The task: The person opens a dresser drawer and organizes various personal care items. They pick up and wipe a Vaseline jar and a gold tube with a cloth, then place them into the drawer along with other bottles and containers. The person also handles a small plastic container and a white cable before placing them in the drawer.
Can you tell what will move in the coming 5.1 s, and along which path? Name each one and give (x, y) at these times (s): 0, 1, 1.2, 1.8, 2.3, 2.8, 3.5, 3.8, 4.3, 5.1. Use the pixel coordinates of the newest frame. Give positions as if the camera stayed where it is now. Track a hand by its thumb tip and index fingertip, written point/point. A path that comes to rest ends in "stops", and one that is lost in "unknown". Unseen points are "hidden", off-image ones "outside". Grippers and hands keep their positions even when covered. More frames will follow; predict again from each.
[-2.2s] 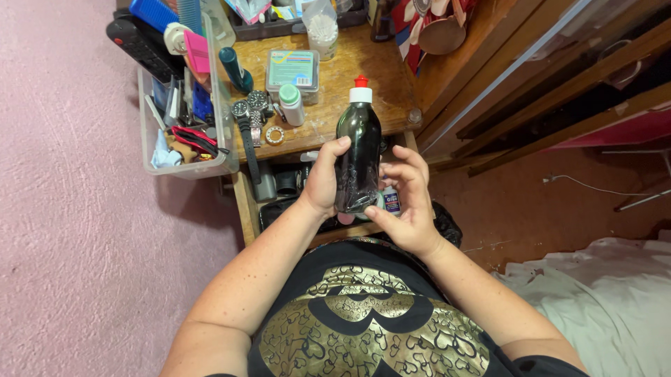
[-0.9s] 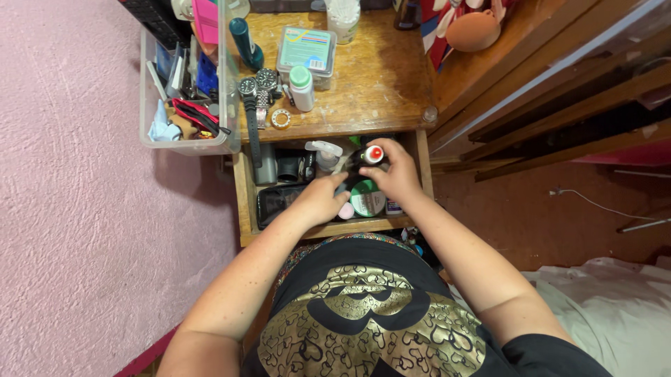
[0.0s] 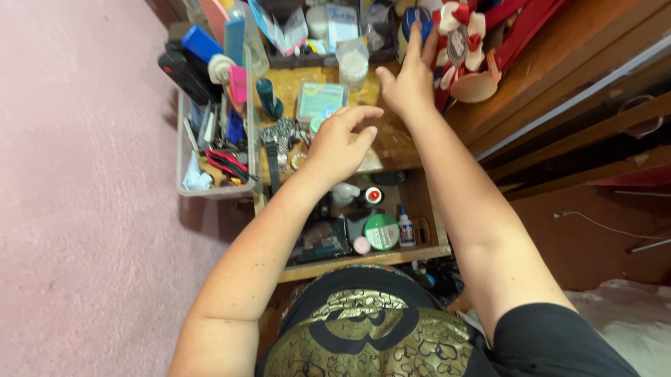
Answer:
dark bottle with red and white cap: (368, 197) (368, 197) (368, 197) (368, 197) (368, 197) (368, 197) (387, 189) (398, 186) (387, 178) (387, 178)
clear pump bottle: (344, 195) (344, 195) (358, 192) (353, 192) (354, 187) (353, 192) (362, 192) (371, 188) (358, 184) (358, 184)
wooden drawer: (356, 225) (356, 225) (356, 225) (356, 223) (357, 217) (355, 210) stops
left hand: (373, 131)/(380, 112) (358, 182)/(360, 162) (361, 202)/(364, 179) (355, 202)/(357, 184) (361, 198)/(359, 185) (359, 201)/(357, 178) (364, 197)/(369, 185) (370, 192)/(375, 179) (382, 169)/(386, 136) (359, 145)/(355, 126)
right hand: (381, 68)/(421, 18) (403, 188)/(407, 175) (395, 191)/(398, 179) (416, 270)/(396, 243) (412, 253)/(400, 237) (404, 205)/(404, 193) (388, 198)/(392, 177) (397, 194)/(404, 174) (386, 100)/(406, 55) (394, 54)/(417, 28)

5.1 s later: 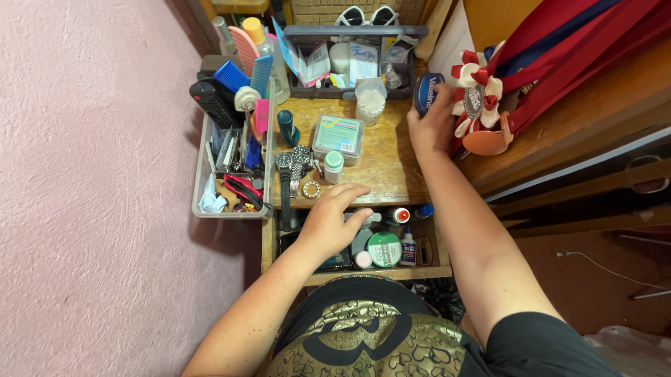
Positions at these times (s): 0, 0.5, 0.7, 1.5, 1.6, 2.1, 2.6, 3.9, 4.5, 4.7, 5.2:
Vaseline jar: (426, 97) (396, 162) (402, 206) (455, 328) (475, 345) outside outside (480, 365) (427, 293) (438, 282) (449, 283)
light green cloth: hidden hidden hidden outside outside outside outside outside (523, 351) outside (510, 309)
left hand: (369, 213)/(367, 191) (366, 213)/(363, 184) (385, 232)/(386, 176) (459, 333)/(456, 286) (476, 349)/(476, 300) outside outside (492, 372)/(501, 350) (448, 330)/(426, 268) (456, 305)/(438, 256) (452, 276)/(448, 251)
right hand: (411, 107)/(437, 85) (395, 178)/(418, 147) (406, 227)/(429, 196) outside/(486, 303) outside/(504, 325) outside outside (505, 367)/(504, 322) (546, 314)/(486, 264) (460, 364)/(501, 278) (496, 269)/(458, 244)

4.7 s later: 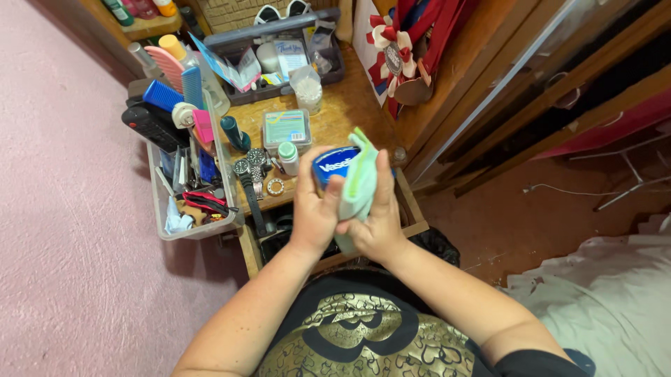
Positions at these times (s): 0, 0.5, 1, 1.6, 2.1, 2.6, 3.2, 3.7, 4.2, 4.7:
Vaseline jar: (334, 173) (353, 177) (360, 184) (366, 174) (366, 190) (372, 204) (364, 135) (368, 143) (376, 138) (376, 138)
light green cloth: (360, 183) (389, 169) (391, 181) (400, 168) (391, 198) (397, 215) (443, 171) (439, 197) (437, 205) (444, 222)
green-lidded hair wax jar: (348, 210) (348, 210) (348, 210) (348, 210) (348, 210) (348, 210) (348, 210) (348, 210) (375, 225) (377, 227)
left hand: (342, 178)/(330, 149) (342, 159)/(344, 146) (350, 157)/(350, 149) (399, 207)/(360, 147) (378, 202)/(350, 165) (387, 231)/(364, 181) (367, 152)/(353, 116) (375, 158)/(359, 117) (376, 235)/(371, 227) (366, 225)/(366, 216)
right hand: (353, 228)/(385, 152) (392, 155)/(365, 149) (397, 158)/(369, 159) (402, 181)/(383, 146) (398, 160)/(361, 169) (387, 168)/(353, 175) (462, 141)/(435, 130) (461, 166)/(431, 160) (456, 174)/(426, 170) (466, 200)/(435, 193)

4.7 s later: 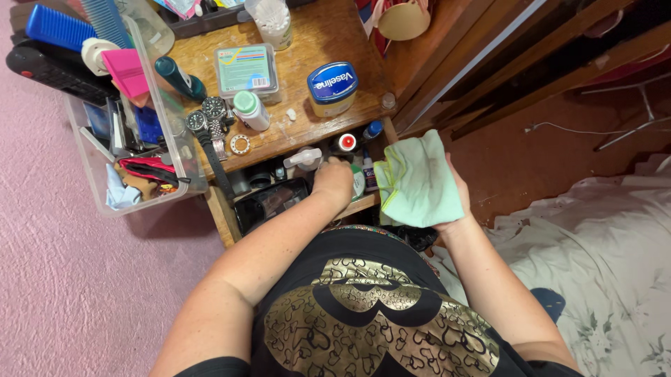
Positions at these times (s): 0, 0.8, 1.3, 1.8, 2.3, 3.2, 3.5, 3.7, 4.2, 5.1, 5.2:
light green cloth: (419, 183) (381, 167) (369, 147) (352, 146) (374, 151) (384, 154) (380, 190) (377, 184) (390, 165) (431, 148) (428, 149)
green-lidded hair wax jar: (354, 182) (357, 157) (349, 171) (347, 161) (345, 151) (355, 158) (352, 183) (354, 177) (372, 192) (329, 74) (331, 71)
left hand: (341, 181)/(341, 171) (368, 159)/(364, 140) (319, 148)/(366, 119) (304, 145)/(348, 111) (313, 125)/(338, 106) (345, 140)/(349, 127) (354, 142)/(364, 143) (367, 156)/(350, 120) (384, 186)/(370, 143) (322, 103)/(336, 58) (324, 101)/(345, 53)
right hand: (446, 152)/(413, 145) (403, 187)/(398, 118) (360, 149)/(369, 119) (329, 160)/(357, 116) (374, 152)/(390, 112) (392, 150)/(398, 113) (394, 140)/(354, 121) (393, 130)/(344, 123) (391, 116)/(364, 120) (466, 110)/(432, 94) (453, 114)/(429, 107)

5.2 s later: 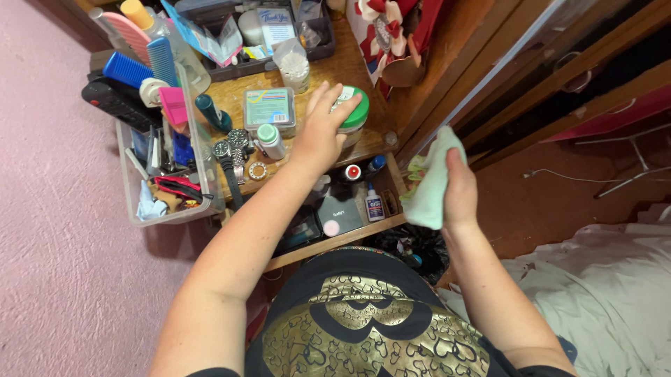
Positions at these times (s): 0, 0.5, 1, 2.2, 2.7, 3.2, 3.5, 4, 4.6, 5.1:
light green cloth: (432, 180) (415, 189) (408, 188) (428, 183) (429, 183) (383, 158) (337, 188) (341, 179) (330, 141) (355, 101)
gold lotion tube: hidden hidden hidden outside outside (312, 82) (298, 120) (271, 138) (323, 200) (322, 183)
left hand: (339, 135)/(360, 95) (352, 141)/(343, 109) (294, 165)/(285, 143) outside outside (279, 58)/(273, 11) (274, 107)/(272, 77) (259, 147)/(246, 114) (324, 186)/(337, 152) (324, 194)/(333, 170)
right hand: (454, 150)/(432, 144) (424, 167)/(416, 168) (409, 167)/(416, 164) (441, 187)/(447, 164) (457, 169)/(428, 152) (427, 140)/(374, 123) (358, 180)/(333, 133) (343, 157)/(326, 138) (319, 169)/(324, 116) (342, 87)/(351, 66)

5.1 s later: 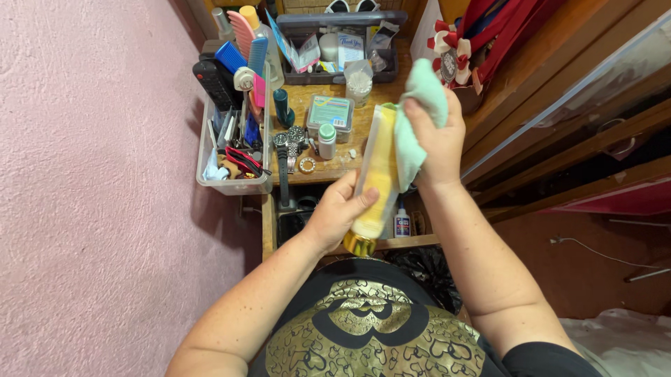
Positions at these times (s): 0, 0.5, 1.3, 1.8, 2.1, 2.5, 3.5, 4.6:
light green cloth: (418, 117) (356, 214) (400, 147) (351, 218) (362, 223) (371, 225) (375, 225) (465, 213)
gold lotion tube: (377, 178) (354, 143) (367, 175) (332, 131) (339, 141) (341, 137) (353, 147) (363, 235)
left hand: (375, 191)/(382, 176) (338, 157)/(330, 128) (353, 173)/(368, 163) (318, 141)/(346, 140) (322, 143)/(356, 148) (347, 159)/(360, 144) (356, 164)/(367, 147) (343, 251)/(349, 228)
right hand: (411, 103)/(421, 88) (351, 218)/(379, 165) (402, 126)/(392, 116) (337, 228)/(355, 182) (358, 223)/(358, 196) (367, 224)/(363, 200) (373, 224)/(368, 200) (459, 201)/(463, 188)

